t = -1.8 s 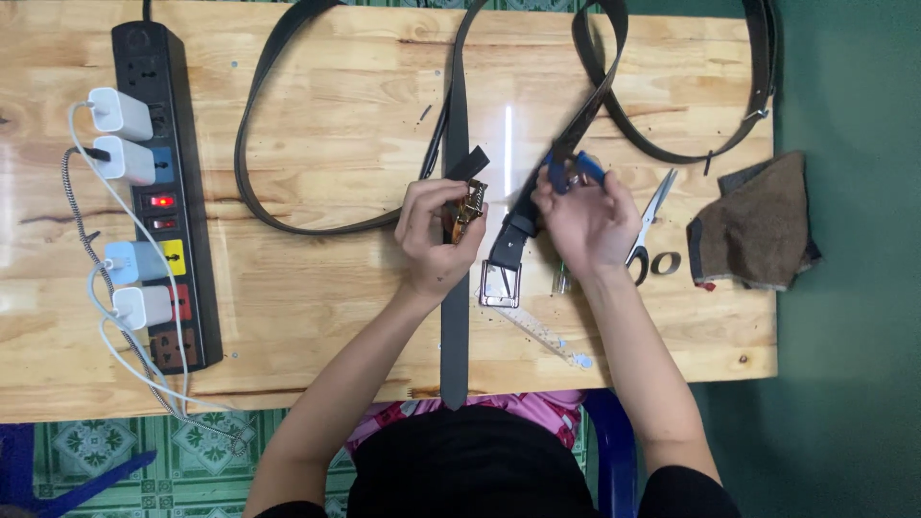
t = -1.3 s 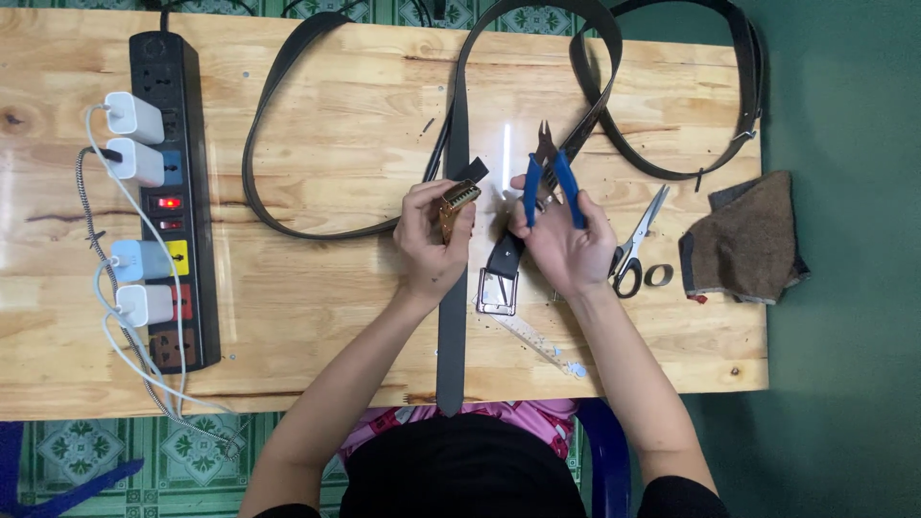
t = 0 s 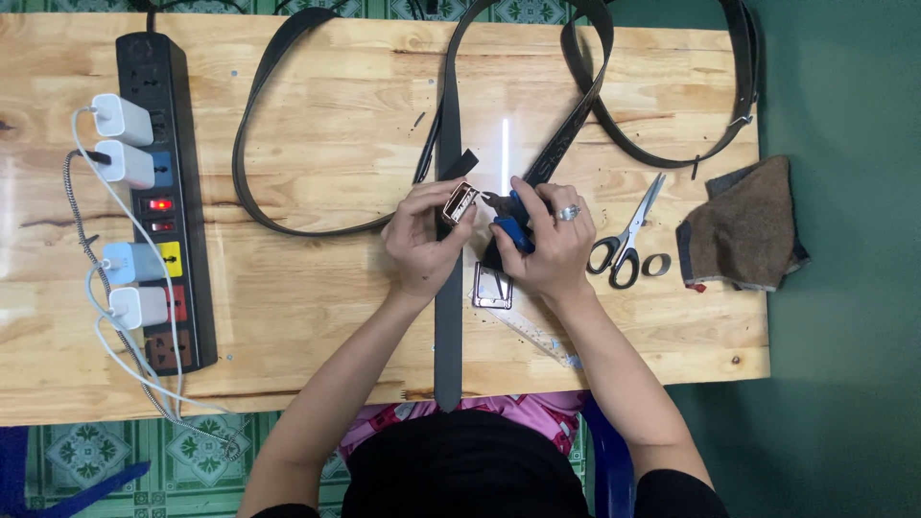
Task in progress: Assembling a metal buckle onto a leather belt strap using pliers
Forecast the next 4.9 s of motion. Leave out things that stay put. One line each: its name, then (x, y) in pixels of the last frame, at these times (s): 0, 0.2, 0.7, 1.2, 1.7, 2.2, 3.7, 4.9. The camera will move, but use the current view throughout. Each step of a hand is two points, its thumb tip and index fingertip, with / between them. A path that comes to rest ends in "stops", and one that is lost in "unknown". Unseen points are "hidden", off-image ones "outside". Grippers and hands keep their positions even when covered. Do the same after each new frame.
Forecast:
gold metal belt buckle: (459, 206) (463, 207) (461, 207) (456, 207) (454, 204) (454, 200) (490, 214) (516, 217)
blue-handled pliers: (508, 217) (507, 216) (504, 216) (501, 220) (501, 220) (503, 216) (527, 229) (566, 185)
left hand: (480, 205)/(452, 198) (484, 204)/(456, 201) (481, 204)/(462, 182) (472, 201)/(456, 178) (471, 201)/(459, 179) (468, 198)/(452, 169) (493, 216)/(485, 206) (504, 224)/(496, 202)
right hand: (491, 226)/(512, 178) (490, 225)/(508, 179) (491, 228)/(505, 189) (491, 225)/(488, 206) (496, 224)/(482, 215) (498, 223)/(488, 205) (502, 216)/(507, 201) (523, 203)/(536, 177)

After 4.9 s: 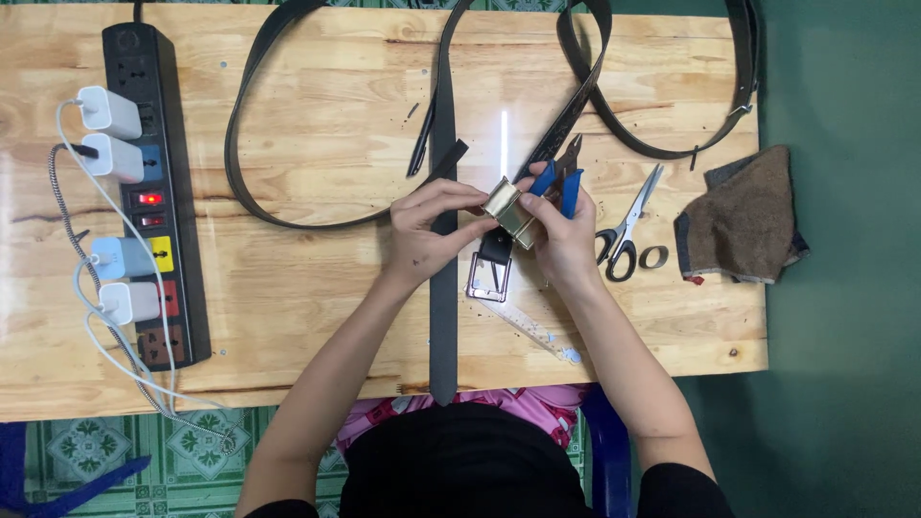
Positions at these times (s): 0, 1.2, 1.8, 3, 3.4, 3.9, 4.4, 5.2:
gold metal belt buckle: (511, 210) (492, 213) (460, 184) (449, 193) (447, 194) (444, 193) (445, 195) (438, 198)
blue-handled pliers: (561, 177) (532, 186) (526, 202) (504, 214) (503, 212) (502, 215) (503, 212) (493, 211)
left hand: (498, 217)/(489, 195) (491, 208)/(495, 180) (457, 193)/(457, 152) (467, 194)/(458, 161) (468, 192)/(455, 159) (463, 190)/(453, 159) (468, 193)/(456, 162) (461, 188)/(446, 156)
right hand: (518, 195)/(532, 168) (500, 208)/(506, 177) (512, 205)/(517, 174) (488, 224)/(485, 196) (490, 220)/(490, 189) (489, 224)/(483, 193) (490, 225)/(487, 190) (481, 218)/(489, 182)

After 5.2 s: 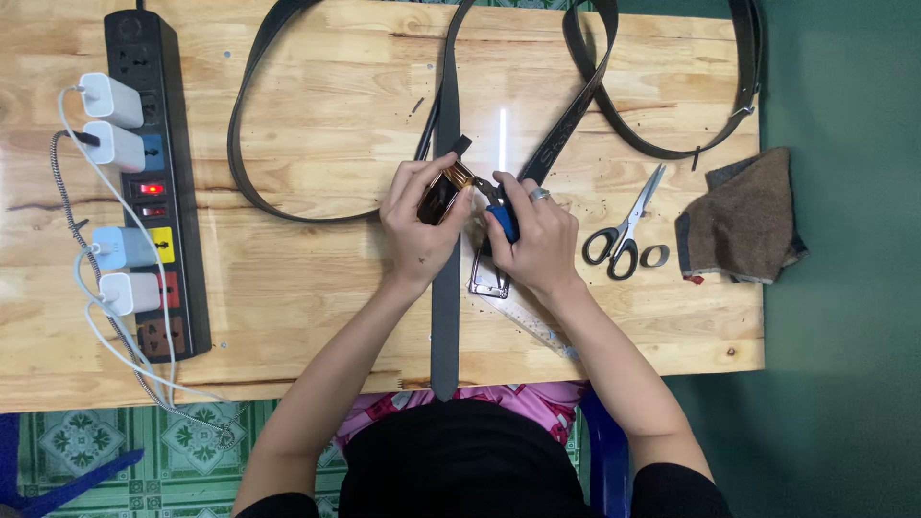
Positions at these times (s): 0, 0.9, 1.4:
gold metal belt buckle: (445, 193) (451, 191) (475, 193)
blue-handled pliers: (498, 207) (515, 198) (542, 193)
left hand: (467, 183)/(453, 151) (429, 171)/(457, 147) (461, 187)/(465, 172)
right hand: (486, 214)/(494, 178) (498, 200)/(510, 169) (503, 208)/(520, 174)

